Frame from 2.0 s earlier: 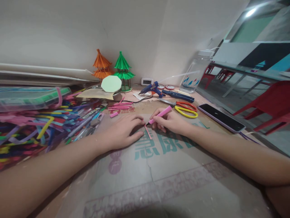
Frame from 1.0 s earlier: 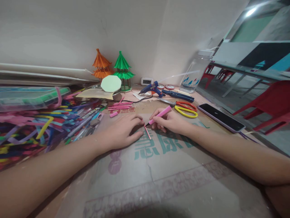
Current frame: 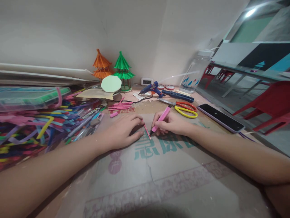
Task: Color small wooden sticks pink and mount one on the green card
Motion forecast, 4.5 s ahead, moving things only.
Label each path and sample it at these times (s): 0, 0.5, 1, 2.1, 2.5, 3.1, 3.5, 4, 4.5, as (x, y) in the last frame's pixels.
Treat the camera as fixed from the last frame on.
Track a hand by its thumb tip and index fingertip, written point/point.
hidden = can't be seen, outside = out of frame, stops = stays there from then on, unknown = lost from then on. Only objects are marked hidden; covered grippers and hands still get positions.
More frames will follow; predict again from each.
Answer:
right hand: (152, 127)/(154, 127) (152, 129)/(154, 129) (151, 124)/(154, 126) (150, 119)/(151, 122) (151, 118)/(151, 122) (150, 123)/(153, 125) (151, 125)/(153, 127) (150, 122)/(153, 124) (150, 123)/(151, 124)

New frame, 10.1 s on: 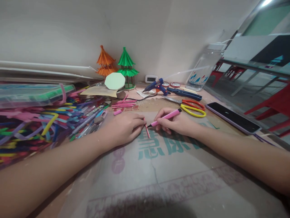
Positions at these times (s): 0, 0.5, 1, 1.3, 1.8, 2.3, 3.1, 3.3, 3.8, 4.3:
right hand: (154, 120)/(157, 122) (155, 122)/(158, 124) (155, 125)/(158, 127) (154, 123)/(158, 125) (155, 126)/(158, 128) (154, 125)/(158, 126) (155, 119)/(156, 120) (155, 120)/(156, 122) (154, 120)/(156, 121) (156, 117)/(156, 119)

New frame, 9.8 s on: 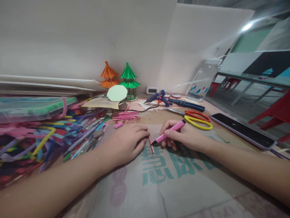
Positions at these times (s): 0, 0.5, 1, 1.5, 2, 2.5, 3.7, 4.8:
right hand: (159, 133)/(163, 136) (160, 131)/(159, 134) (159, 133)/(161, 134) (159, 133)/(164, 135) (159, 137)/(164, 138) (160, 140)/(165, 140) (159, 137)/(164, 139) (158, 131)/(160, 130)

